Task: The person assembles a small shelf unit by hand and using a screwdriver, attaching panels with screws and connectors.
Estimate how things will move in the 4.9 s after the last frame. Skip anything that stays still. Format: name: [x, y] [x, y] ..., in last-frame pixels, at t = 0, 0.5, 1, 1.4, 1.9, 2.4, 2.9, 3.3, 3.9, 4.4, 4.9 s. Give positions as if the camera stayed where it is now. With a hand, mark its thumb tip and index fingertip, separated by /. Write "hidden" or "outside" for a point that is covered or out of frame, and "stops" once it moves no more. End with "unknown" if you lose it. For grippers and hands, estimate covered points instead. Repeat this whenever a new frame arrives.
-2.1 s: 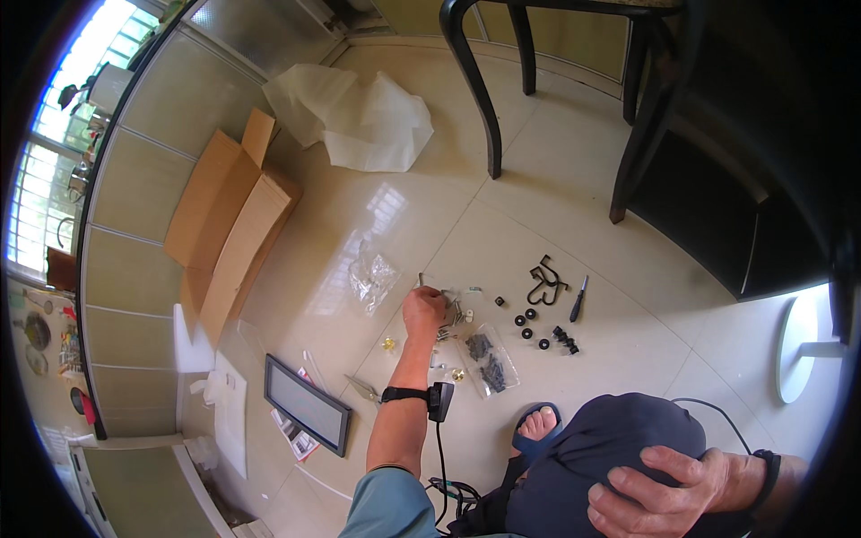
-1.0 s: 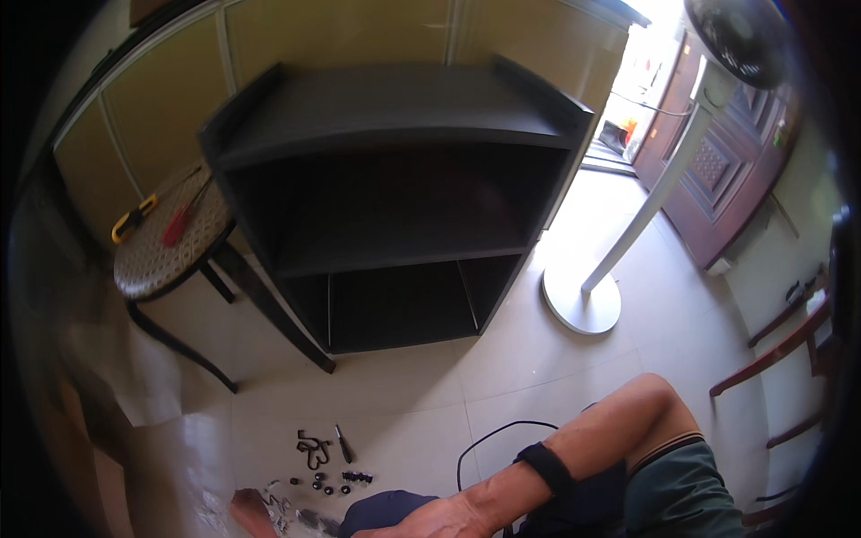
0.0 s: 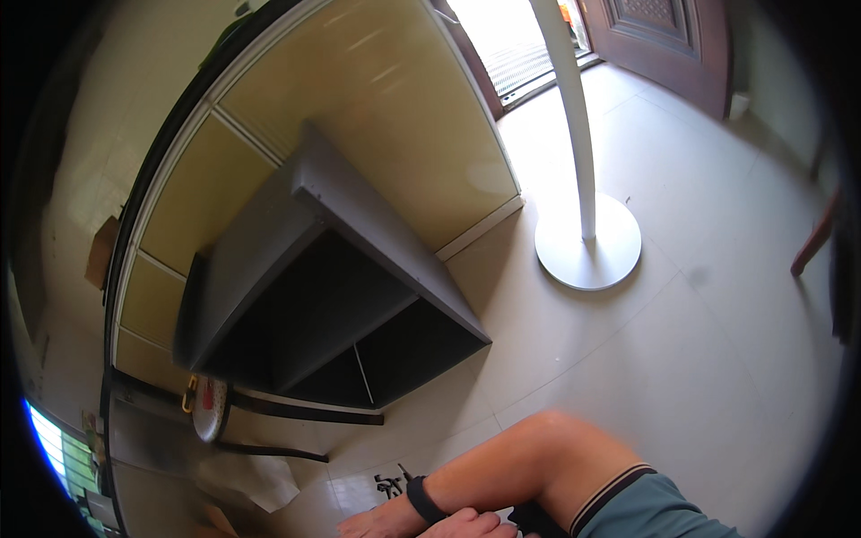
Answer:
small silver metal bracket: [374, 516] [374, 516] [374, 516] [374, 516] [374, 516] [374, 516] [367, 523] [324, 518] [314, 472] [358, 403] [421, 363]
small silver screw: hidden hidden hidden hidden hidden hidden hidden hidden [305, 475] [347, 406] [413, 366]
left hand: outside [545, 529]/[539, 523] [519, 524]/[520, 521] [554, 511]/[553, 504] outside [376, 518]/[377, 520] [370, 525]/[373, 524] [319, 522]/[324, 517] [297, 476]/[309, 473] [344, 408]/[358, 407] [406, 370]/[417, 369]
right hand: outside outside outside outside outside outside outside outside [321, 479]/[306, 474] [356, 398]/[361, 402] [422, 359]/[425, 363]

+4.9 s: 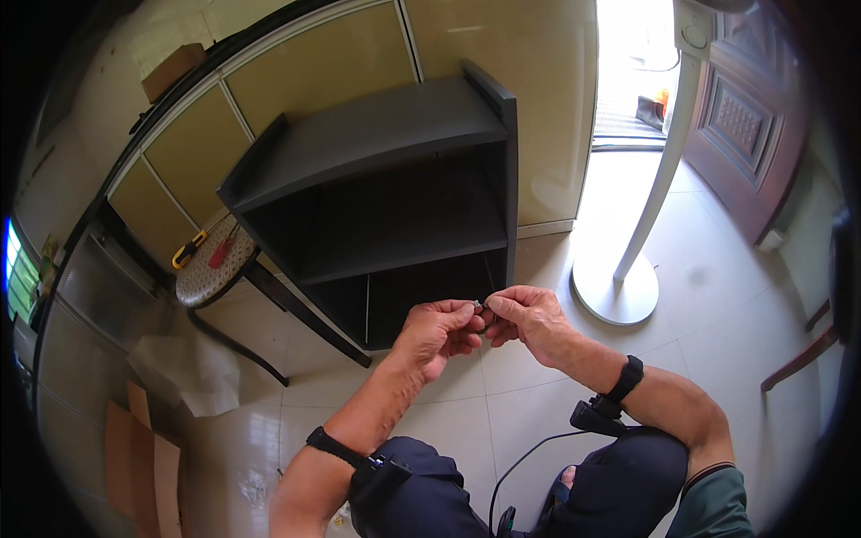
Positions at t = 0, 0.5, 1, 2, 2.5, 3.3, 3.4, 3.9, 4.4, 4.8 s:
left hand: [469, 305]/[476, 309] [460, 306]/[466, 312] [459, 304]/[463, 311] [456, 300]/[459, 309] [455, 298]/[457, 307] [456, 296]/[460, 305] [456, 295]/[460, 305] [455, 295]/[462, 296] stops

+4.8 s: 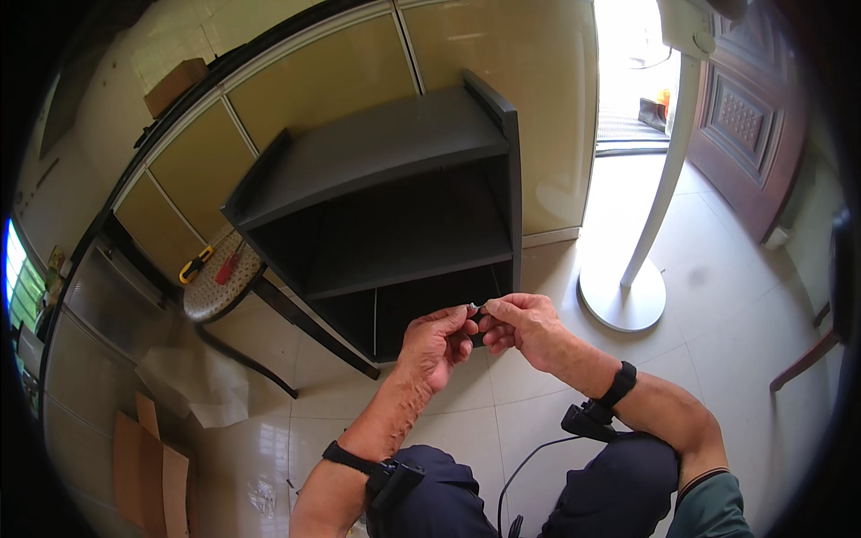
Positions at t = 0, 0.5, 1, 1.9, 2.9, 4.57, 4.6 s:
small silver metal bracket: [478, 309] [473, 313] [475, 313] [481, 311] [476, 309] [354, 322] [337, 337]
small silver screw: [474, 307] hidden hidden [479, 317] [490, 301] hidden hidden
left hand: [462, 307]/[470, 311] [460, 307]/[467, 312] [462, 307]/[470, 312] [468, 307]/[474, 311] [468, 308]/[475, 311] [342, 334]/[345, 326] [326, 349]/[330, 341]
right hand: [492, 301]/[488, 312] [483, 318]/[479, 313] [483, 321]/[482, 317] [490, 318]/[489, 312] [504, 306]/[504, 302] [496, 319]/[486, 315] [495, 320]/[485, 317]

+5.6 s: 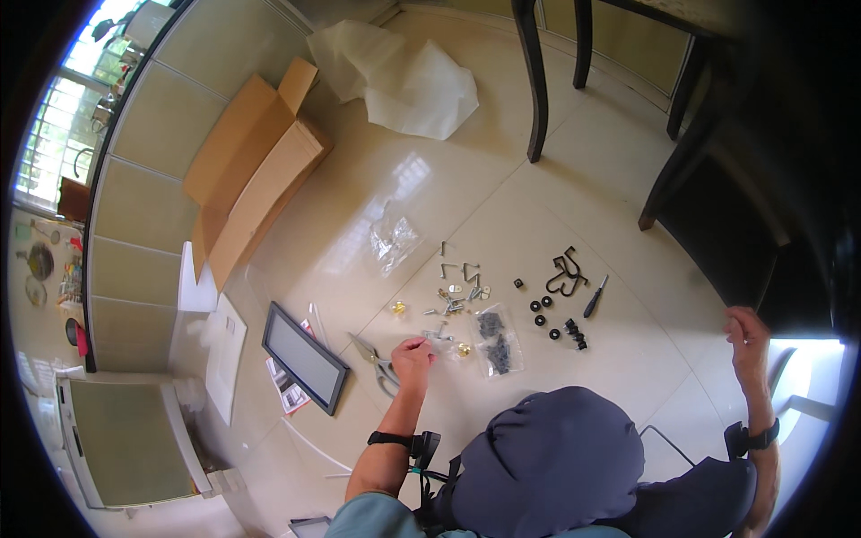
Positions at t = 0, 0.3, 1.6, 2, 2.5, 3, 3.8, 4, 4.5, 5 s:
small silver metal bracket: [426, 343] [424, 343] [455, 281] [452, 268] [446, 272] hidden hidden hidden hidden hidden
left hand: [427, 341]/[427, 341] [428, 341]/[428, 345] [450, 285]/[448, 285] [453, 275]/[456, 272] [445, 278]/[443, 274] [451, 279]/[449, 274] [445, 314]/[443, 312] [443, 317]/[442, 316] stops
right hand: [736, 322]/[729, 316] [730, 320]/[723, 316] [732, 330]/[726, 332] [733, 337]/[727, 339] [738, 344]/[732, 344] [731, 346]/[724, 346] [731, 346]/[725, 345] [731, 346]/[725, 345] [729, 346]/[723, 345] [726, 352]/[720, 351]

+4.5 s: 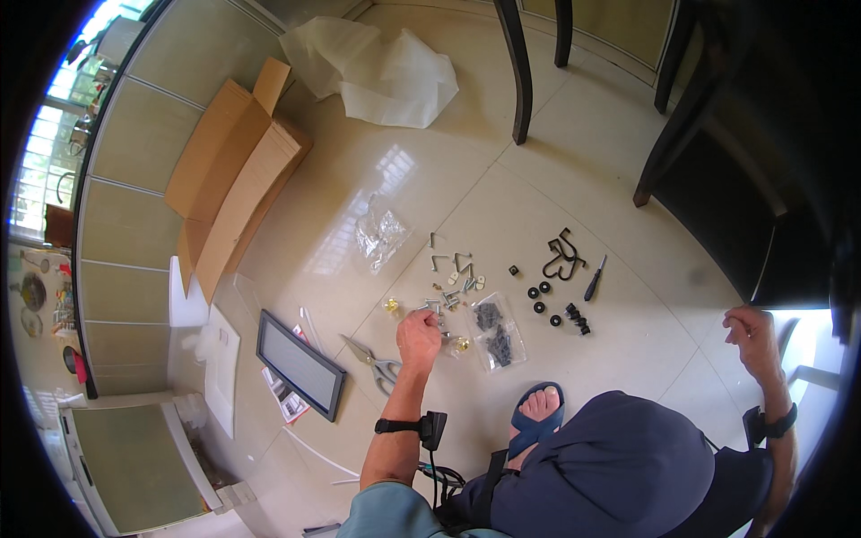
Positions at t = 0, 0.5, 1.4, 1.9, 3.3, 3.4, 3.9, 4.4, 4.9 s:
left hand: [429, 317]/[431, 317] [434, 318]/[437, 313] [424, 312]/[421, 308] [428, 313]/[431, 310] [561, 411]/[559, 403] [562, 412]/[561, 403] [570, 393]/[568, 389] [571, 337]/[568, 333] [559, 334]/[559, 331]
right hand: [735, 320]/[728, 320] [732, 326]/[726, 326] [724, 326]/[714, 318] [738, 325]/[732, 324] [731, 329]/[724, 329] [734, 329]/[727, 330] [733, 331]/[726, 330] [730, 329]/[724, 329] [720, 329]/[713, 325]

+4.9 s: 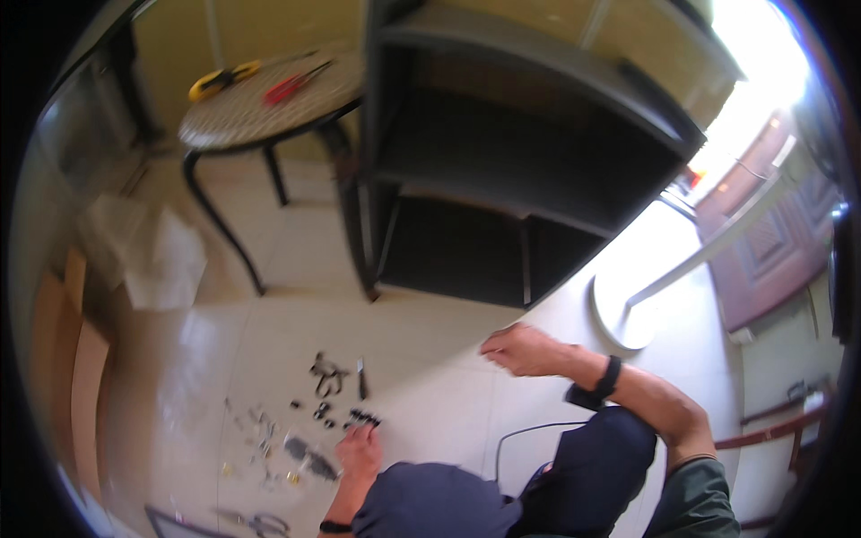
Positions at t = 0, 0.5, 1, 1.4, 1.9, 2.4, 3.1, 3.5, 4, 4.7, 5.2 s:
small black plastic connector: [374, 422] [371, 410] [519, 337] [666, 342] [681, 339] [655, 312] [625, 280] [627, 279] [626, 279] [619, 269] [608, 263]
left hand: [372, 431]/[370, 429] [363, 414]/[359, 412] [444, 342]/[444, 335] [617, 348]/[613, 342] [652, 340]/[643, 340] [630, 305]/[623, 311] [604, 273]/[604, 283] [605, 276]/[605, 286] [607, 274]/[605, 285] [587, 217]/[577, 228] [586, 216]/[576, 221]
right hand: [492, 354]/[486, 354] [486, 349]/[480, 351] [559, 341]/[547, 303] [640, 347]/[625, 336] [663, 338]/[649, 334] [635, 317]/[626, 306] [608, 291]/[608, 278] [613, 287]/[610, 279] [614, 285]/[610, 274] [609, 274]/[608, 265] [593, 270]/[595, 260]

